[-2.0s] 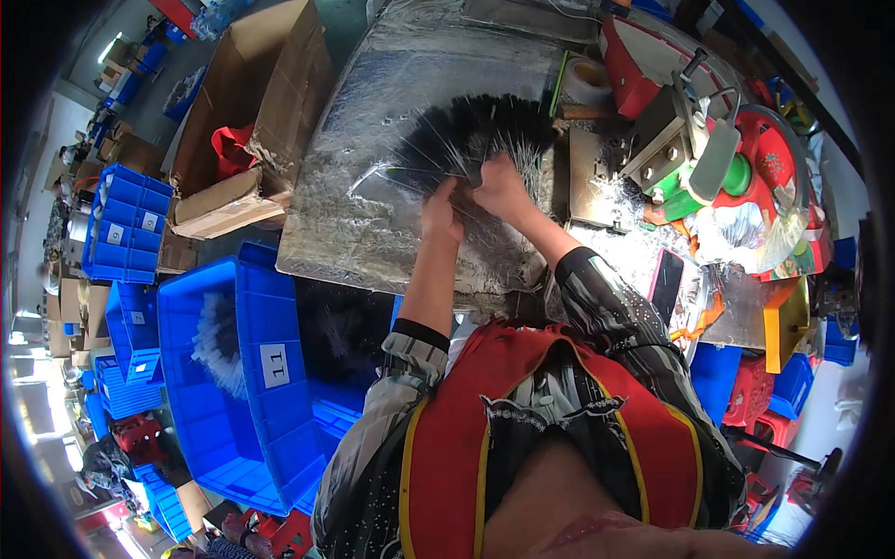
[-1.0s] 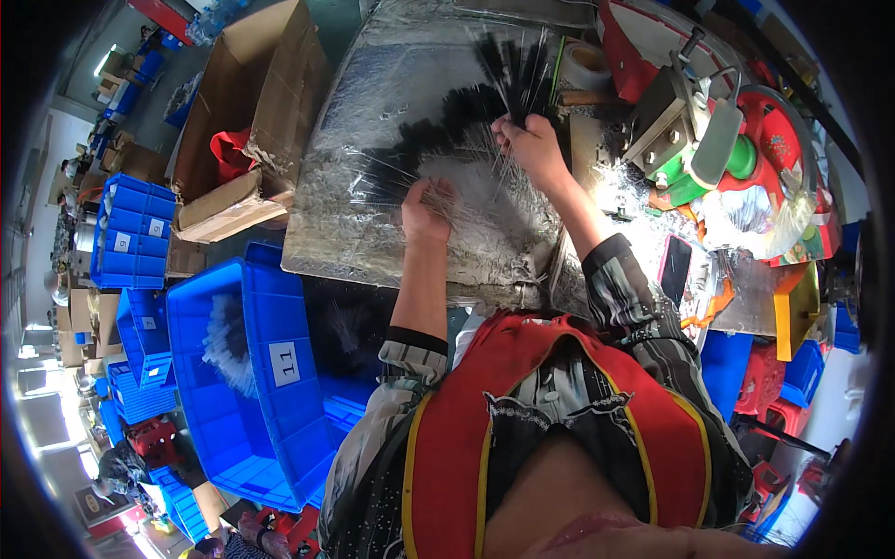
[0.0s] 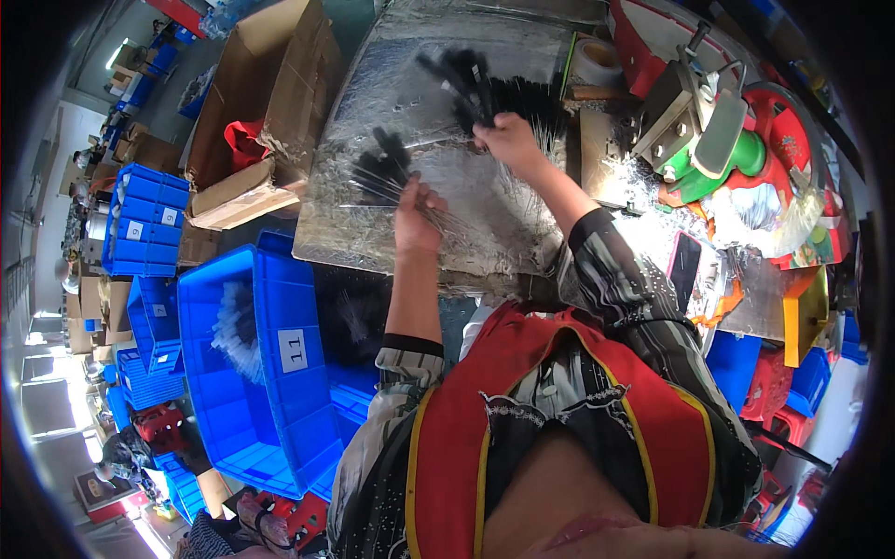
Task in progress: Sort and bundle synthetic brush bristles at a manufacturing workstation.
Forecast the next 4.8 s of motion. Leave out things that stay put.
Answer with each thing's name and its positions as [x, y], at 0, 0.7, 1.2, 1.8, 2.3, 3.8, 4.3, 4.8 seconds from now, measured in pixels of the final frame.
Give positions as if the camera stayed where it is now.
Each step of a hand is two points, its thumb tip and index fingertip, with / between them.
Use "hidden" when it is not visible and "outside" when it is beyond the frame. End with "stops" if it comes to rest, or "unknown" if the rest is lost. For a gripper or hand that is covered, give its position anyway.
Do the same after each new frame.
bundle of black wire-stem brushes: [392, 182] [408, 162] [388, 204] [466, 199] [480, 216] [455, 192] [452, 254] [445, 229]
small bunch of black brushes: [468, 92] [494, 95] hidden hidden hidden hidden hidden hidden
left hand: [415, 179]/[420, 175] [441, 162]/[443, 169] [438, 192]/[447, 194] [449, 198]/[471, 170] [489, 210]/[484, 182] [485, 219]/[482, 199] [458, 300]/[446, 299] [432, 259]/[428, 222]
right hand: [472, 130]/[484, 143] [501, 149]/[497, 152] [469, 241]/[455, 222] [487, 143]/[478, 106] [482, 207]/[478, 184] [529, 199]/[519, 141] [470, 281]/[470, 262] [448, 252]/[463, 240]

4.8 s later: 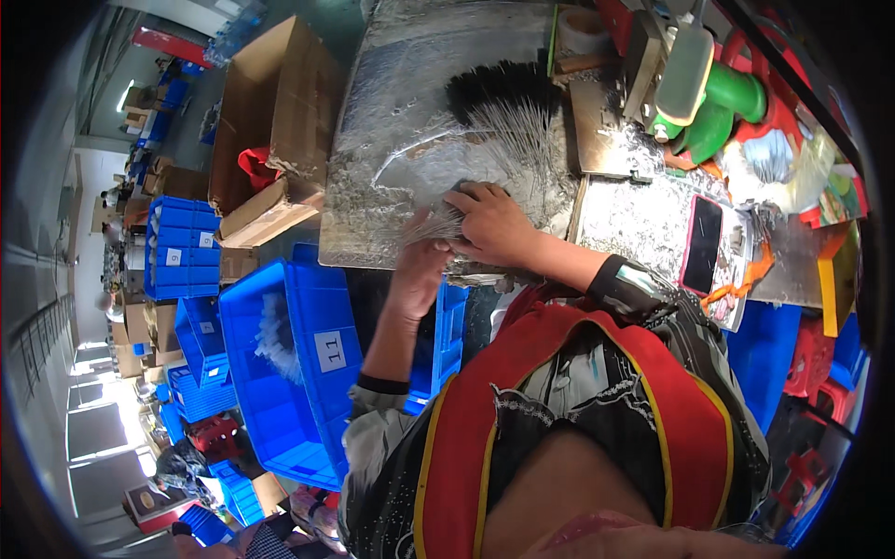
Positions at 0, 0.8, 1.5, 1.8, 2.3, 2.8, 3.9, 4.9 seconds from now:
bundle of black wire-stem brushes: [450, 221] [453, 187] [566, 162] [568, 157] [566, 157] [566, 154] [570, 150] [574, 153]
red handwheel with wrapped rim: [773, 119] [773, 119] [804, 149] stops
left hand: [439, 251]/[433, 216] [456, 168]/[452, 153] [558, 134]/[561, 122] [560, 129]/[560, 118] [562, 129]/[560, 119] [563, 126]/[559, 117] [566, 120]/[559, 109] [580, 129]/[572, 112]
right hand: [456, 243]/[471, 229] [691, 210]/[685, 203] [765, 177]/[762, 180] [782, 164]/[781, 171] [783, 162]/[788, 196] [764, 175]/[764, 198] [774, 172]/[771, 191] [783, 163]/[787, 195]

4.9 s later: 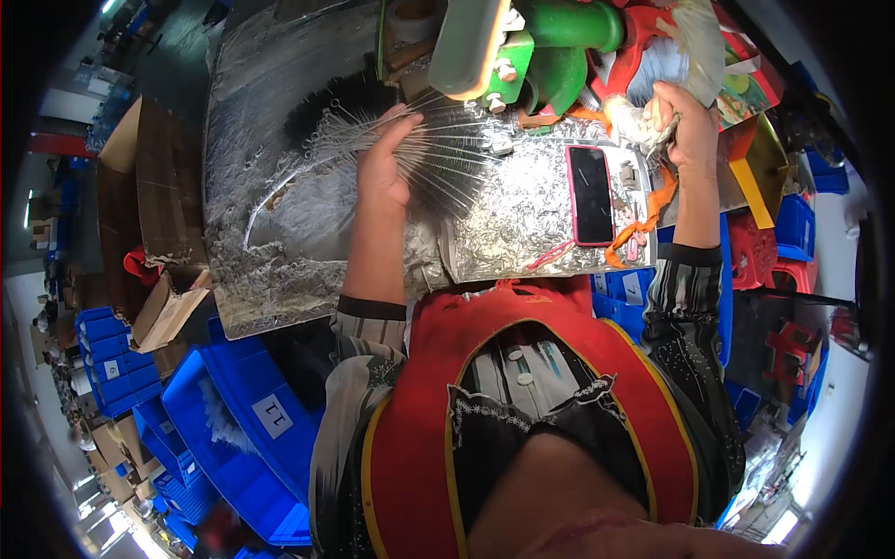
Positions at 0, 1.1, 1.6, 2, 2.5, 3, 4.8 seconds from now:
left hand: [417, 123]/[407, 108] [397, 124]/[389, 108] [404, 112]/[396, 99] [405, 111]/[395, 98] [399, 109]/[388, 101] [397, 112]/[384, 108] [404, 119]/[401, 114]
right hand: [661, 80]/[674, 113] [660, 80]/[670, 112] [668, 72]/[685, 106] [651, 97]/[655, 118] [667, 71]/[683, 104] [658, 87]/[667, 116] [650, 104]/[647, 112]

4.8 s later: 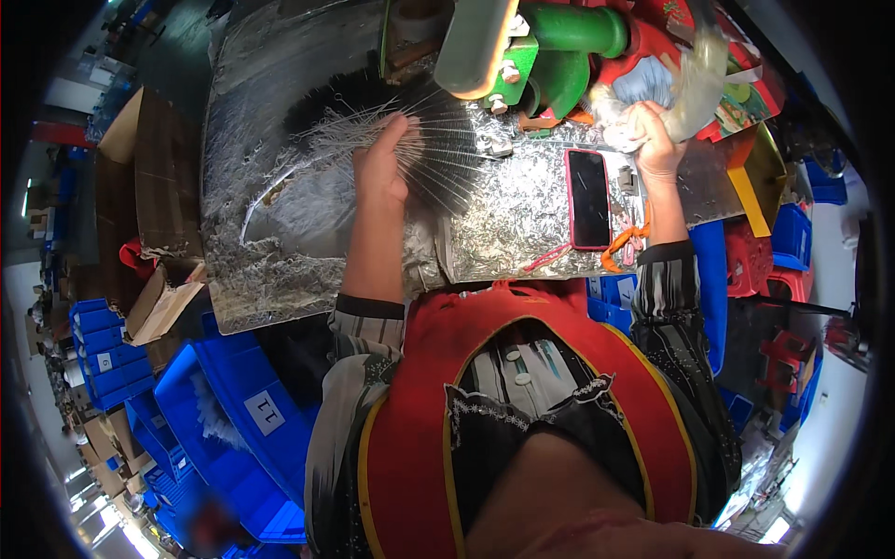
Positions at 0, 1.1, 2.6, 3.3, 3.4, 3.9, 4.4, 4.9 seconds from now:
left hand: [403, 119]/[400, 114] [396, 115]/[392, 110] [392, 104]/[386, 103] [396, 108]/[397, 107] [395, 108]/[396, 106] [406, 115]/[405, 113] [405, 116]/[402, 109] [394, 112]/[392, 108]
right hand: [648, 109]/[645, 117] [646, 104]/[646, 121] [647, 104]/[649, 123] [660, 89]/[669, 119] [662, 85]/[674, 117] [651, 95]/[657, 122] [660, 83]/[670, 115] [645, 103]/[645, 108]

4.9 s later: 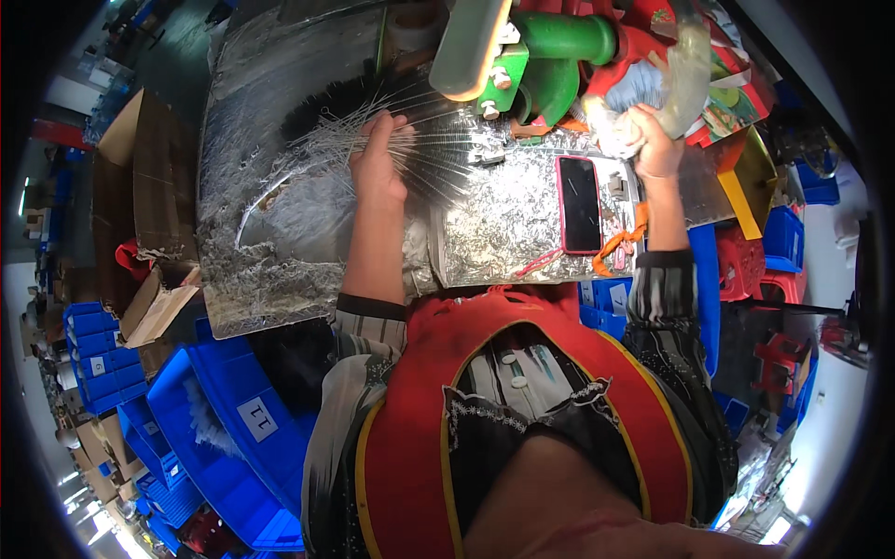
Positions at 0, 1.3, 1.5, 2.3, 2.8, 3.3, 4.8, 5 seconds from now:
left hand: [390, 117]/[388, 114] [395, 117]/[393, 116] [394, 116]/[392, 115] [386, 117]/[384, 118] [385, 116]/[385, 117] [401, 131]/[396, 124] [390, 123]/[391, 122] [390, 119]/[391, 120]
right hand: [637, 109]/[638, 114] [650, 94]/[657, 125] [652, 90]/[662, 122] [650, 94]/[659, 124] [642, 109]/[641, 117] [649, 93]/[656, 122] stops

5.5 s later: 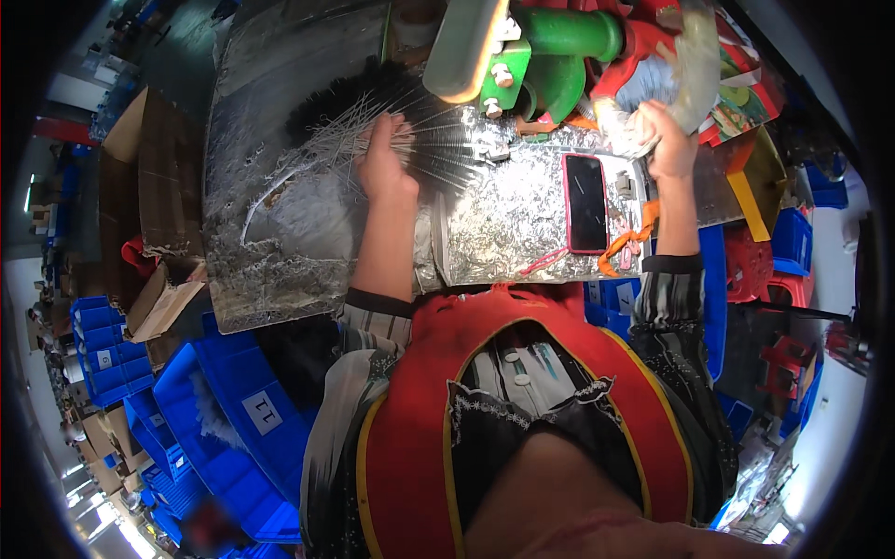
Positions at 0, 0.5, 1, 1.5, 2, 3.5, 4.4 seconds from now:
left hand: [388, 116]/[388, 118] [389, 111]/[387, 116] [411, 121]/[404, 116] [400, 119]/[394, 118] [400, 116]/[394, 116] [399, 125]/[392, 117] [400, 129]/[389, 117]
right hand: [647, 102]/[648, 123] [658, 87]/[671, 120] [648, 99]/[653, 124] [653, 95]/[661, 124] [647, 103]/[650, 127] [654, 93]/[663, 123] [669, 77]/[683, 112]

